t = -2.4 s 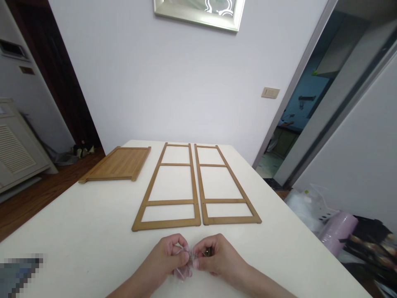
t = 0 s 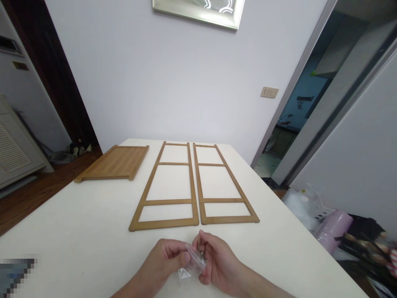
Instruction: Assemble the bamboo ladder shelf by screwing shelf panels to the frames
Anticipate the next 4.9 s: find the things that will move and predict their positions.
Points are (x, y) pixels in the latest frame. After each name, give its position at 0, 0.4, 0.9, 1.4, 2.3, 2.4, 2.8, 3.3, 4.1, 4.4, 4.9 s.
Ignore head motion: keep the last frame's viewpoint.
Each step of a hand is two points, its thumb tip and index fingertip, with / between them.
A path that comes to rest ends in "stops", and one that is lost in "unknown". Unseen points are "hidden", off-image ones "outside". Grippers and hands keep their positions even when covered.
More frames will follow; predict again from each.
small clear plastic bag: (192, 260) (192, 258) (184, 259) (193, 244) (193, 259) (192, 273) (194, 280) (185, 296) (175, 297) outside (187, 297)
bunch of metal screws: (203, 256) (214, 255) (209, 246) (217, 234) (212, 243) hidden hidden hidden (185, 294) outside (188, 291)
left hand: (194, 254)/(202, 264) (192, 247)/(197, 252) (189, 240)/(187, 240) (189, 241)/(182, 250) (186, 261)/(181, 263) (180, 275)/(178, 269) (180, 273)/(177, 268) (177, 279)/(178, 281) (180, 275)/(176, 279) (179, 273)/(176, 280) (176, 279)/(180, 278)
right hand: (198, 233)/(196, 247) (201, 228)/(210, 247) (189, 247)/(200, 252) (199, 235)/(209, 240) (196, 249)/(208, 254) (196, 257)/(207, 261) (197, 261)/(207, 268) (188, 245)/(195, 267) (187, 271)/(181, 273) (186, 278)/(179, 280) (203, 238)/(198, 244)

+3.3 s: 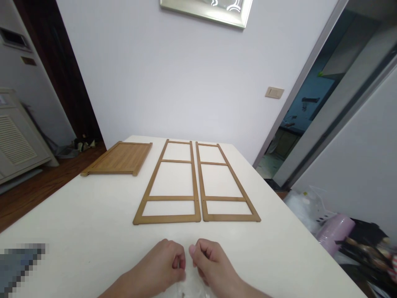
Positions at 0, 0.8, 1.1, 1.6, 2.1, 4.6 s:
small clear plastic bag: (190, 286) (179, 288) (177, 292) (191, 288) stops
metal hex key: (205, 255) (205, 255) (205, 255) (205, 255) (209, 256) (207, 277)
left hand: (179, 272)/(180, 275) (182, 268)/(179, 272) (182, 267)/(178, 273) (179, 272)/(182, 271) outside/(189, 277) (174, 261)/(177, 262)
right hand: (192, 240)/(198, 261) (190, 265)/(184, 267) (188, 271)/(182, 273) (206, 234)/(200, 240) (217, 268)/(214, 274) (215, 279)/(210, 269)

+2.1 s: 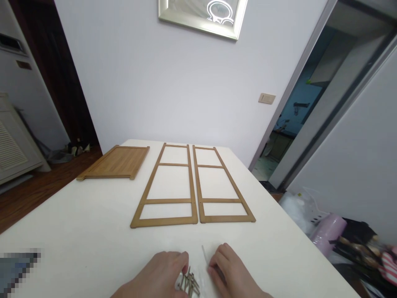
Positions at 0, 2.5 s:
metal hex key: (205, 256) (203, 277)
left hand: outside/(186, 278) (170, 263)/(174, 264)
right hand: (213, 268)/(210, 274) (211, 279)/(206, 269)

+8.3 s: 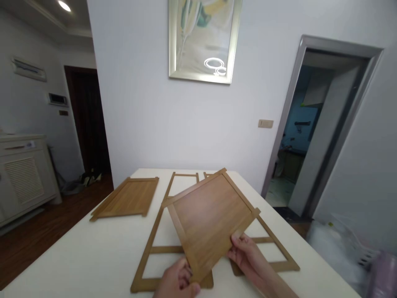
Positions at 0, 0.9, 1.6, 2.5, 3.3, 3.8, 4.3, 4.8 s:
bamboo shelf panel: (211, 219) (205, 239) (197, 223) (196, 231) (177, 231) (177, 237) stops
left hand: (201, 285)/(196, 279) (172, 242)/(175, 244) (174, 251)/(170, 253) (171, 258)/(165, 265) (146, 249)/(143, 256) (146, 258)/(142, 258) stops
right hand: (232, 238)/(229, 234) (235, 231)/(229, 228) (227, 245)/(226, 235) (226, 251)/(225, 245) (205, 248)/(209, 255) (205, 251)/(207, 257) (207, 254)/(206, 254) (207, 253)/(206, 252)

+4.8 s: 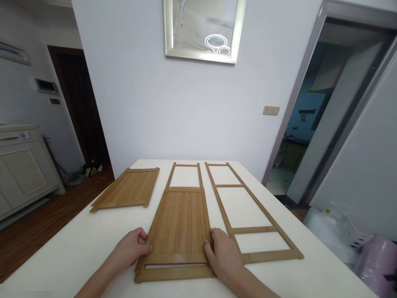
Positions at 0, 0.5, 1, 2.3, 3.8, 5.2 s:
bamboo shelf panel: (180, 223) (180, 224) (180, 224) (179, 223) (186, 210) (252, 213)
left hand: (149, 246)/(145, 241) (149, 245)/(145, 241) (149, 246)/(146, 242) (149, 246)/(146, 242) (159, 226)/(154, 220) (143, 227)/(139, 226)
right hand: (210, 239)/(209, 239) (210, 239)/(209, 238) (210, 239)/(209, 238) (210, 239)/(209, 237) (217, 220)/(217, 217) (268, 218)/(268, 214)

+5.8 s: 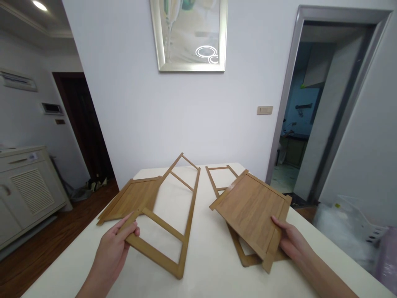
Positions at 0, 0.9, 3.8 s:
bamboo shelf panel: (253, 214) (236, 209) (199, 216)
bamboo ladder frame: (167, 207) (174, 206) (154, 202)
left hand: (139, 220)/(137, 212) (165, 214)/(156, 200) (148, 208)/(141, 197)
right hand: (268, 217)/(267, 213) (248, 224)/(246, 210) (232, 206)/(230, 201)

